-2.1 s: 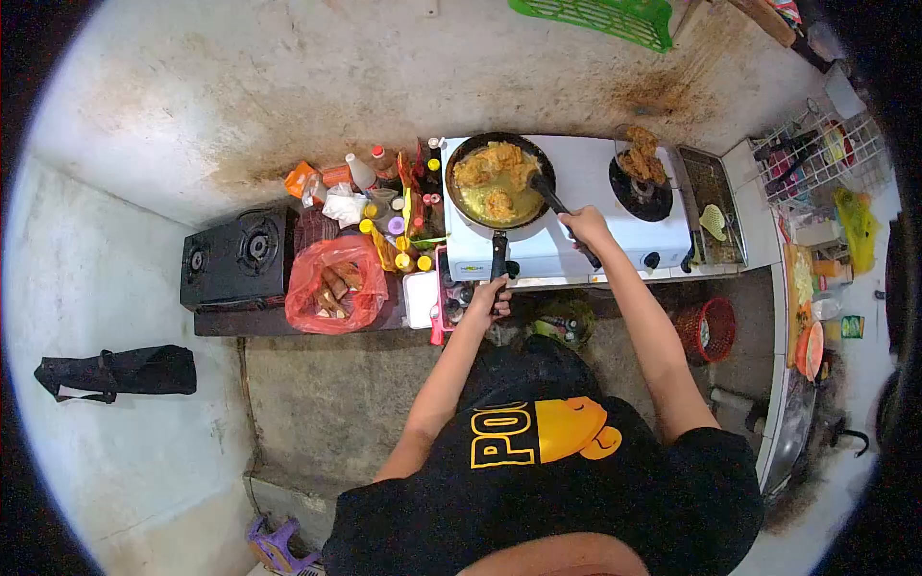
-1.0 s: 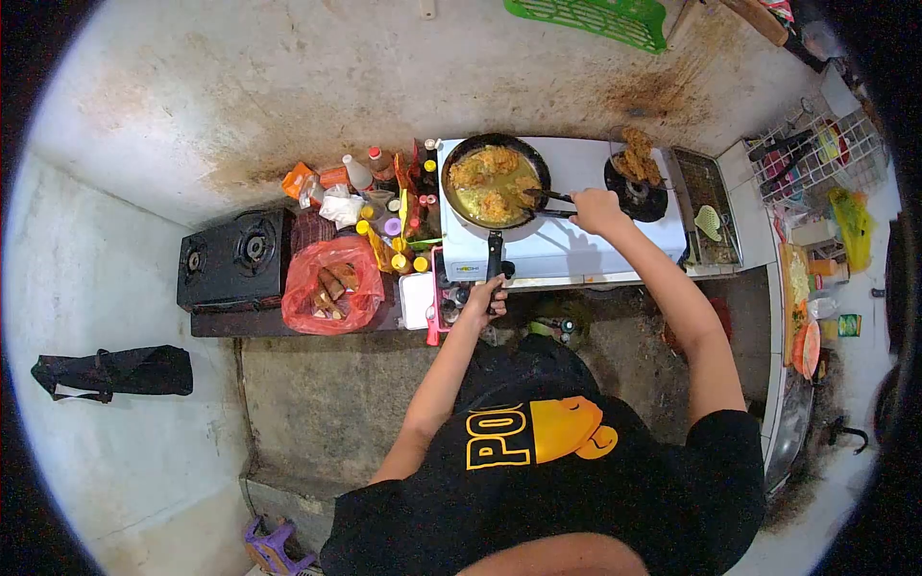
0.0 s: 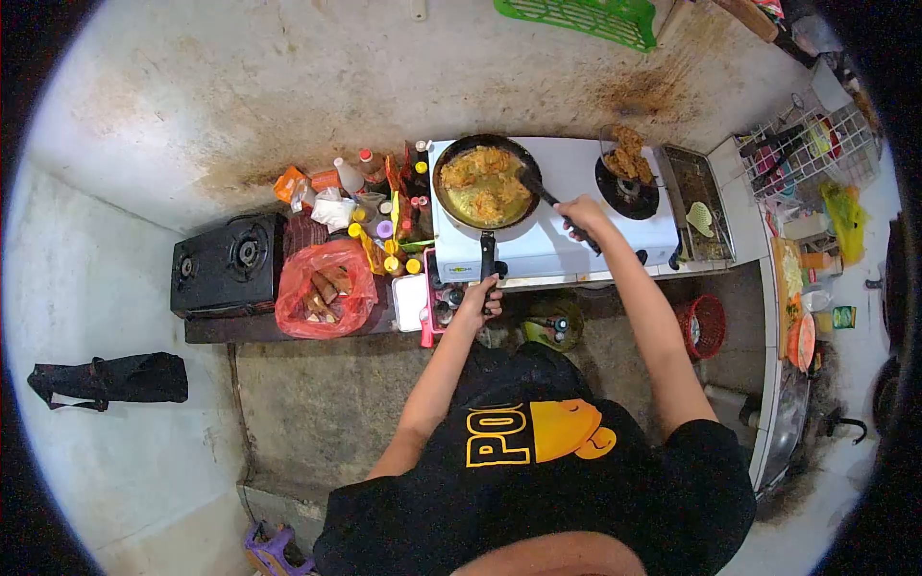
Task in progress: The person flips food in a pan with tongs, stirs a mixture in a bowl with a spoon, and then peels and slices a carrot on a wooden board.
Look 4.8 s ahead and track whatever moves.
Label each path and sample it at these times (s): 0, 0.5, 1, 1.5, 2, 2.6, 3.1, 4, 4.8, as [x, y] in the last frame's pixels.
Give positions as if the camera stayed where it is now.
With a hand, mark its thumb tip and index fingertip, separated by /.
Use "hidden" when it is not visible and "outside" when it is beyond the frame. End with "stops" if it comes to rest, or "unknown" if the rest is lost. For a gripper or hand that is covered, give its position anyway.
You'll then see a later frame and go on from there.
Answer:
black kitchen tongs: [559, 209] [541, 207] [487, 208] [549, 205] [508, 179] [540, 202] [535, 187] [541, 200] [586, 221]
battered fried chicken piece: [484, 207] [484, 207] [466, 198] stops
battered fried chicken piece: [509, 186] [509, 196] [503, 202] [496, 208] stops
battered fried chicken piece: [491, 160] [491, 160] [491, 160] [491, 160] [478, 162] [470, 168] stops
left hand: [496, 276]/[495, 284] [496, 274]/[494, 283] [495, 275]/[496, 282] [498, 275]/[496, 284] [498, 274]/[496, 284] [496, 274]/[496, 281] [492, 277]/[494, 285] [464, 290]/[478, 295] [423, 323]/[435, 318]
right hand: [554, 206]/[563, 221] [536, 209]/[548, 220] [488, 218]/[502, 217] [549, 215]/[563, 215] [515, 186]/[517, 185] [539, 214]/[551, 215] [535, 197]/[547, 198] [544, 214]/[552, 216] [585, 247]/[593, 240]

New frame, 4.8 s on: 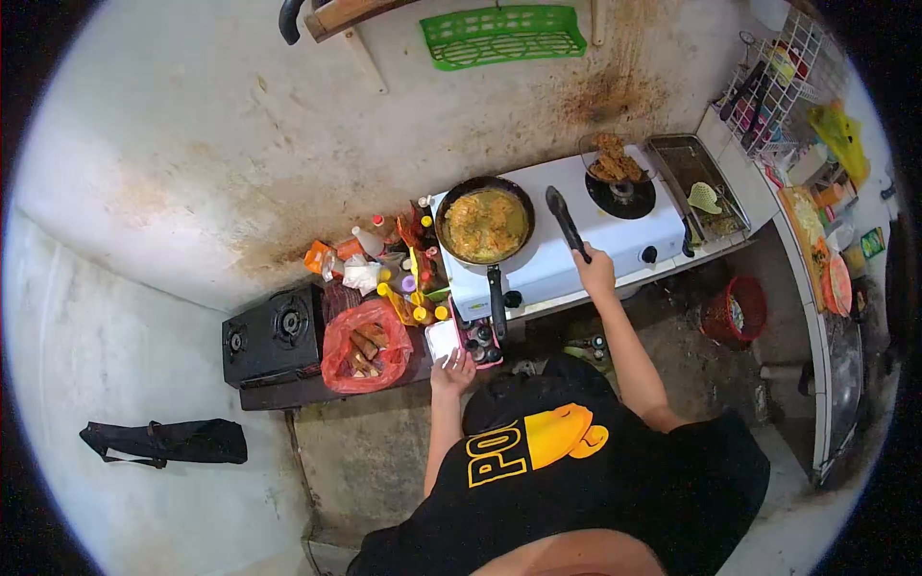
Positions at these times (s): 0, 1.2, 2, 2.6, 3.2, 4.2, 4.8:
black kitchen tongs: [569, 228] [693, 454] [647, 478] [588, 477] [614, 477] [678, 408] [668, 397]
left hand: [444, 355]/[455, 348] [502, 501]/[498, 508] [451, 450]/[453, 451] [424, 532]/[426, 534] [416, 485]/[415, 489] [539, 404]/[534, 405] [490, 499]/[490, 507]
right hand: [573, 251]/[582, 243] [678, 442]/[672, 458] [620, 474]/[628, 483] [571, 498]/[578, 490] [583, 489]/[599, 489] [677, 408]/[671, 419] [679, 383]/[670, 388]

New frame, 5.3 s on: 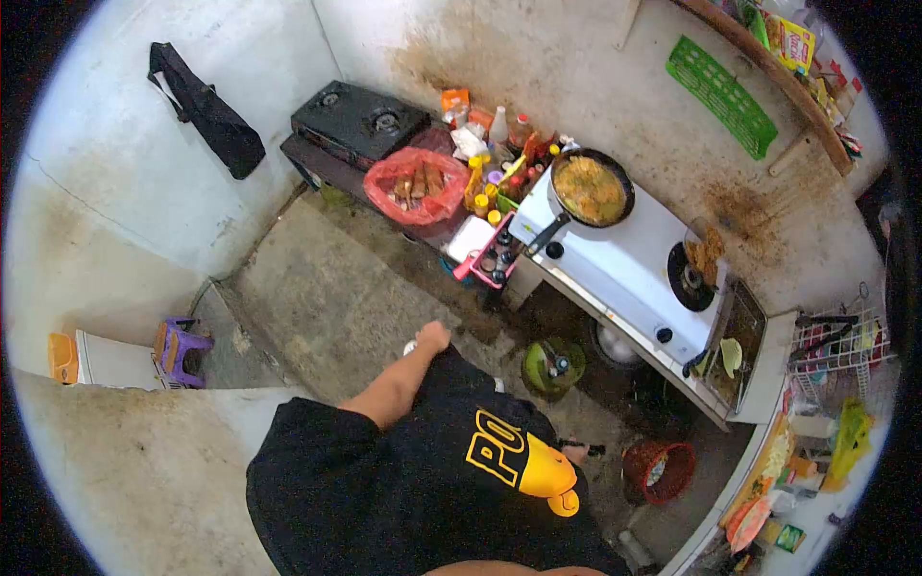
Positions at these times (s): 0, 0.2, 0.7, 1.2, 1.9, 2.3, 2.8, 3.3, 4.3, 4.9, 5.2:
black kitchen tongs: [579, 448] [580, 458] [579, 467] [571, 451] [521, 425] [488, 407] [487, 378] [490, 405] [377, 284] [286, 295] [241, 298]
small pale piece of food: hidden hidden hidden hidden hidden hidden hidden hidden [392, 193] [373, 194] [362, 195]
left hand: [449, 332]/[440, 330] [444, 339]/[435, 337] [430, 341]/[421, 341] [420, 331]/[412, 330] [348, 269]/[344, 272] [329, 271]/[323, 278] [325, 288]/[321, 292] [377, 244]/[378, 246] [390, 191]/[395, 189] [384, 193]/[385, 193] [364, 197]/[362, 195]
right hand: [591, 442]/[581, 444] [589, 448]/[580, 450] [583, 444]/[576, 447] [580, 443]/[576, 447] [523, 391]/[529, 401] [477, 376]/[486, 390] [475, 369]/[488, 375] [500, 385]/[483, 386] [379, 283]/[368, 284] [280, 290]/[281, 288] [239, 293]/[244, 288]

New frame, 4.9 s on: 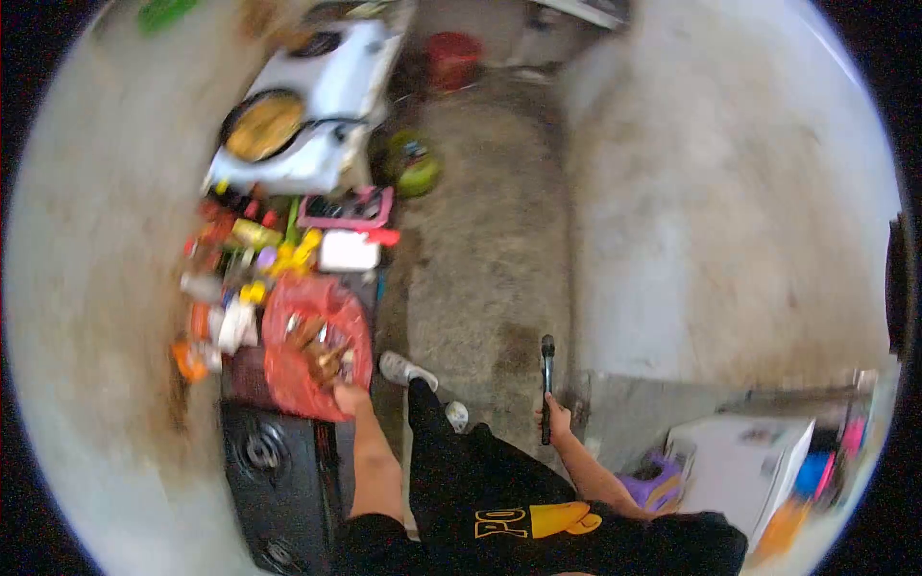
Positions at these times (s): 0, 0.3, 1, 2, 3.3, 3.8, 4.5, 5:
black kitchen tongs: [547, 387] [595, 427] [625, 388] [612, 138] [451, 68] [404, 43] [379, 41] [380, 31]
small pale piece of food: [361, 388] [374, 392] [452, 349] [450, 186] [425, 306] [394, 226] [434, 191] hidden
left hand: [348, 383]/[347, 385] [375, 385]/[373, 394] [454, 345]/[447, 348] [450, 183]/[446, 185] [422, 301]/[433, 305] [390, 222]/[400, 228] [433, 187]/[447, 192] [463, 211]/[468, 216]
right hand: [551, 394]/[544, 405] [595, 430]/[581, 439] [626, 393]/[609, 399] [613, 137]/[606, 152] [441, 56]/[446, 71] [415, 45]/[416, 42] [405, 43]/[397, 43] [397, 26]/[394, 39]

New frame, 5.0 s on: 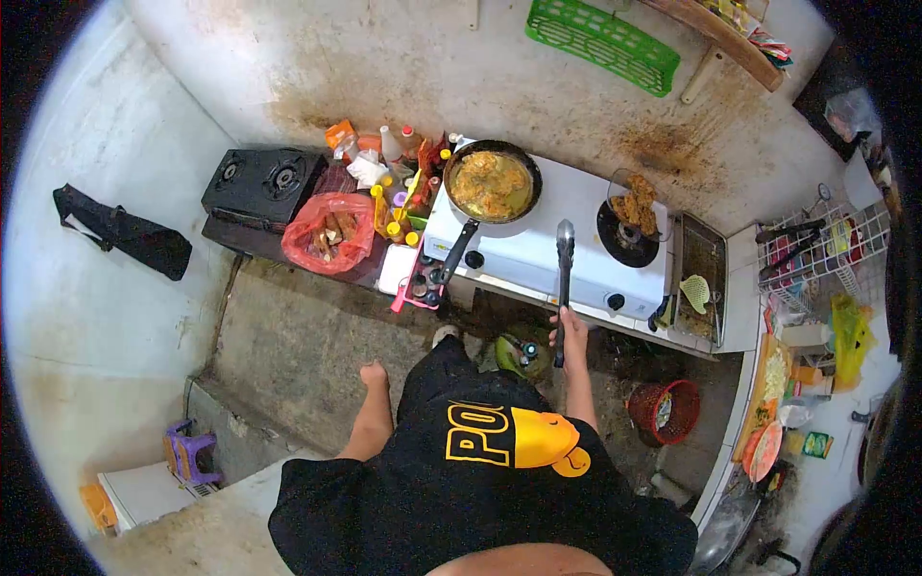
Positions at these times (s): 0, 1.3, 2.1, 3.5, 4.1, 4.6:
black kitchen tongs: [563, 291] [537, 211] [533, 200] [529, 233] [538, 228] [536, 218]
battered fried chicken piece: [497, 207] [497, 207] [497, 207] [476, 204] [502, 179] [478, 193]
left hand: [375, 361]/[374, 365] [372, 376]/[371, 381] [377, 379]/[375, 384] [373, 366]/[376, 372] [372, 370]/[376, 376] [373, 364]/[378, 368]
right hand: [565, 309]/[557, 309] [532, 204]/[538, 217] [534, 204]/[555, 216] [540, 249]/[539, 226] [541, 232]/[547, 243] [533, 230]/[552, 229]

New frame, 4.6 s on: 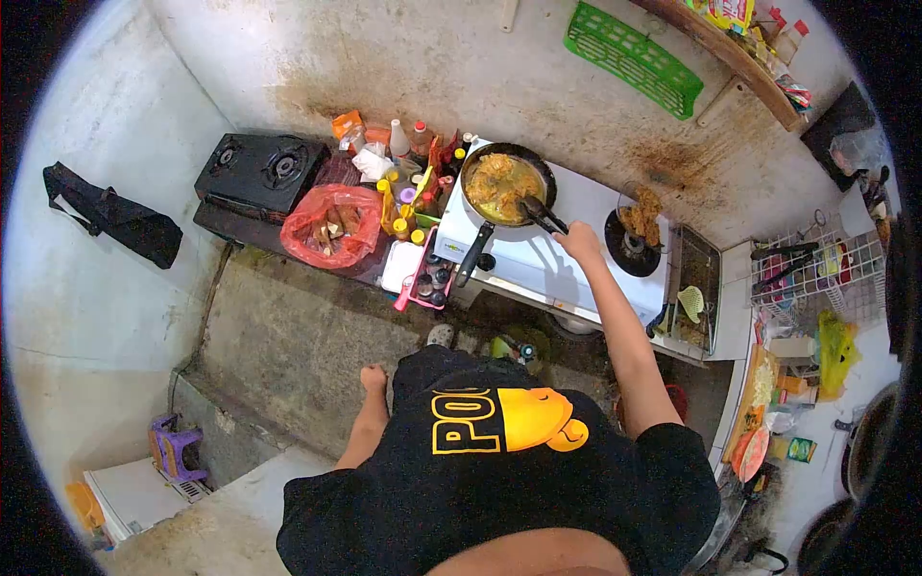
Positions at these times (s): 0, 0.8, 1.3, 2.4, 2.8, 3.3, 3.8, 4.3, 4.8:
black kitchen tongs: [556, 226] [522, 195] [517, 199] [516, 196] [507, 191] [507, 204] [546, 195] [554, 222] [548, 220]
battered fried chicken piece: [484, 192] [484, 192] [484, 192] [484, 192] [484, 192] [482, 191] [518, 155] [533, 180] [524, 176]
battered fried chicken piece: [496, 167] [496, 167] [492, 155] [483, 141] [453, 138] stops
left hand: [377, 364]/[382, 368] [373, 375]/[379, 377] [364, 357]/[367, 362] [362, 323]/[364, 328] [356, 331]/[359, 336] [365, 318]/[366, 323] [363, 324]/[365, 328] [370, 314]/[371, 319] [361, 316]/[364, 321]
right hand: [553, 237]/[570, 237] [516, 185]/[522, 206] [514, 186]/[515, 203] [514, 195]/[520, 210] [510, 204]/[520, 198] [516, 217]/[518, 201] [545, 197]/[546, 210] [555, 222]/[556, 235] [542, 221]/[552, 234]

